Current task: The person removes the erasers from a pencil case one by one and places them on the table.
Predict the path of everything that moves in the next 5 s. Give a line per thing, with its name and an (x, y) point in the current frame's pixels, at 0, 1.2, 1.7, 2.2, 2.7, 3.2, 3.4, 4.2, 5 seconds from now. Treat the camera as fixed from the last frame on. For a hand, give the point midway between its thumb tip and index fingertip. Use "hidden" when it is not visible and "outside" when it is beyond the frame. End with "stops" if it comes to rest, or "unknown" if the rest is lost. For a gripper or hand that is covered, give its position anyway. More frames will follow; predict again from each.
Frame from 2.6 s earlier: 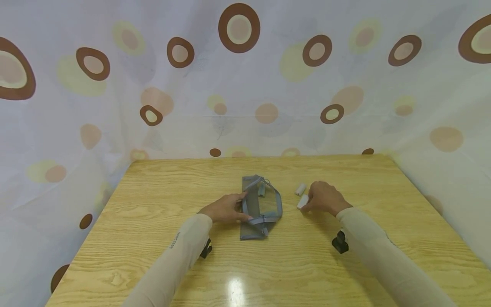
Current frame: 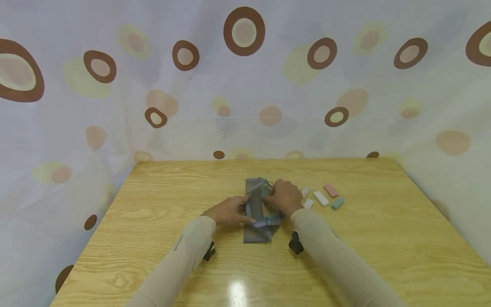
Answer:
gray-green eraser: (265, 192) (266, 192) (266, 192) (268, 194) (272, 197) (288, 188) (296, 189) (318, 200) (322, 210)
right hand: (272, 197) (272, 197) (274, 197) (277, 196) (281, 196) (298, 189) (306, 189) (326, 202) (331, 211)

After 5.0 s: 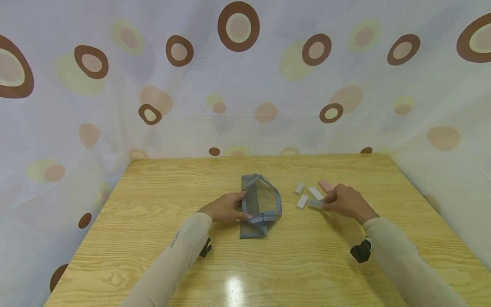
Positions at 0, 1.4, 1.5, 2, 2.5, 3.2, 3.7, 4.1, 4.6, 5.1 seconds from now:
right hand: (325, 206) (326, 210) (326, 210) (323, 199) (304, 193) (280, 204) (278, 208) stops

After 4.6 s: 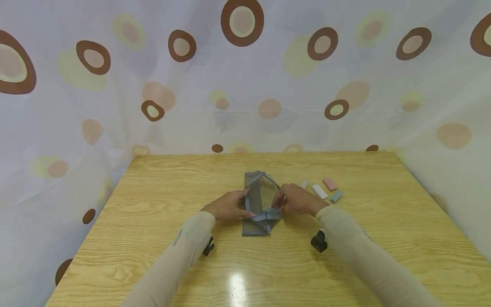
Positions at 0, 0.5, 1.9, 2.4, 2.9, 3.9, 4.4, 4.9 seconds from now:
gray-green eraser: (273, 211) (274, 211) (274, 205) (276, 201) (284, 194) (325, 191) (338, 198) (344, 204)
right hand: (281, 207) (280, 208) (282, 200) (285, 198) (294, 192) (333, 189) (345, 195) (351, 202)

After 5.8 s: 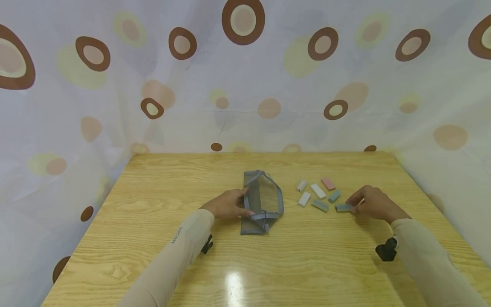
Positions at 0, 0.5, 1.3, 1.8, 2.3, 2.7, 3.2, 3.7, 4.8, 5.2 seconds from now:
right hand: (350, 207) (350, 207) (345, 195) (325, 186) (302, 186) (287, 195) (279, 206) stops

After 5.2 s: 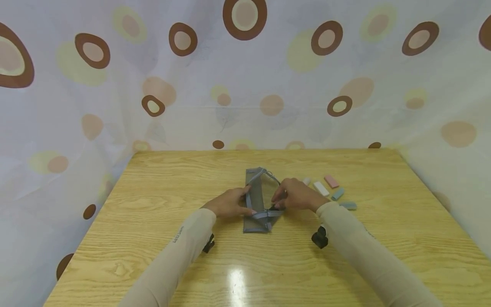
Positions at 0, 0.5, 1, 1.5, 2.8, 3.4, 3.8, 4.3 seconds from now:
black eraser: (273, 209) (273, 208) (273, 208) (273, 208) (273, 204) (285, 197) (295, 197) (304, 201)
right hand: (279, 203) (278, 204) (280, 205) (281, 205) (282, 201) (293, 195) (303, 196) (313, 200)

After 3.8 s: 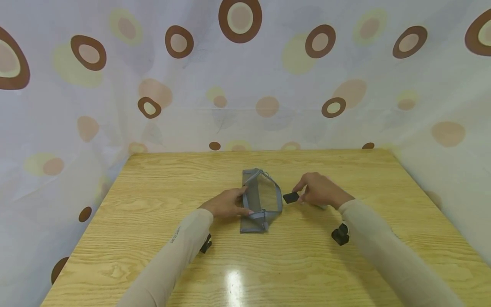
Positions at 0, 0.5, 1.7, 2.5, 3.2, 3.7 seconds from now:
black eraser: (291, 197) (300, 201) (307, 211) stops
right hand: (299, 196) (309, 199) (315, 209) (313, 208) stops

